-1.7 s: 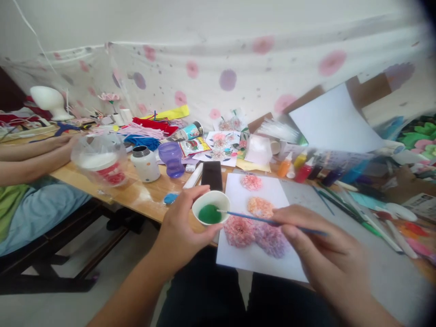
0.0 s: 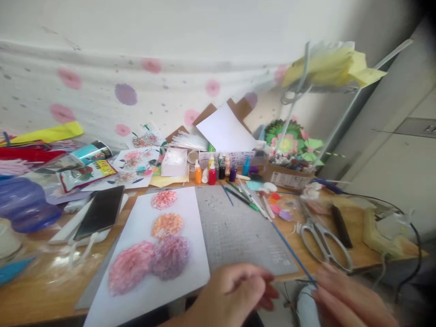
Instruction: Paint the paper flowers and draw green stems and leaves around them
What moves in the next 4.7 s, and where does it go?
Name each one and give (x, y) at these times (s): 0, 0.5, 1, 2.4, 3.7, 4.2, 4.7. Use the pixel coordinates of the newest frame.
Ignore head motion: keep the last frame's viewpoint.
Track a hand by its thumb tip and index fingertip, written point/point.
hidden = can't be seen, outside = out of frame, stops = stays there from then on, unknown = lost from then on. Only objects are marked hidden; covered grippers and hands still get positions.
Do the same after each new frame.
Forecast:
blue paintbrush: hidden (256, 252) (262, 247) (247, 276) (241, 281) (237, 263) (235, 248)
crumpled white tissue: (312, 191) (312, 191) (312, 191) (255, 245) (250, 255) (337, 183) hidden
left hand: (267, 280)/(275, 283) (269, 256)/(269, 276) (269, 267)/(271, 293) (242, 299)/outside (239, 309)/outside unknown

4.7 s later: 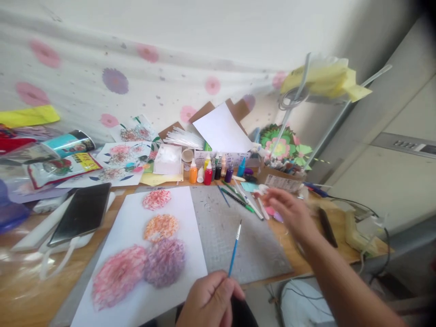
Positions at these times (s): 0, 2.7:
left hand: (235, 277)/(240, 303) outside
right hand: (268, 195)/(264, 191) (205, 233)/(195, 227)

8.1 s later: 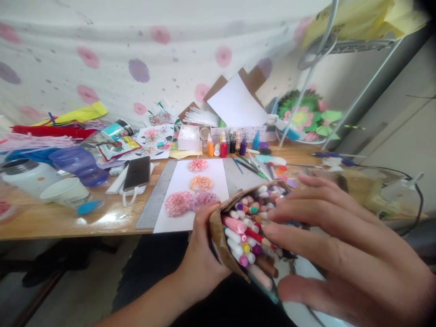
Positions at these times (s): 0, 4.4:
cardboard box of markers: (251, 232) (236, 232)
left hand: (248, 264)/(216, 208) (214, 268)/(192, 213)
right hand: (278, 280)/(266, 230) (303, 140)/(304, 142)

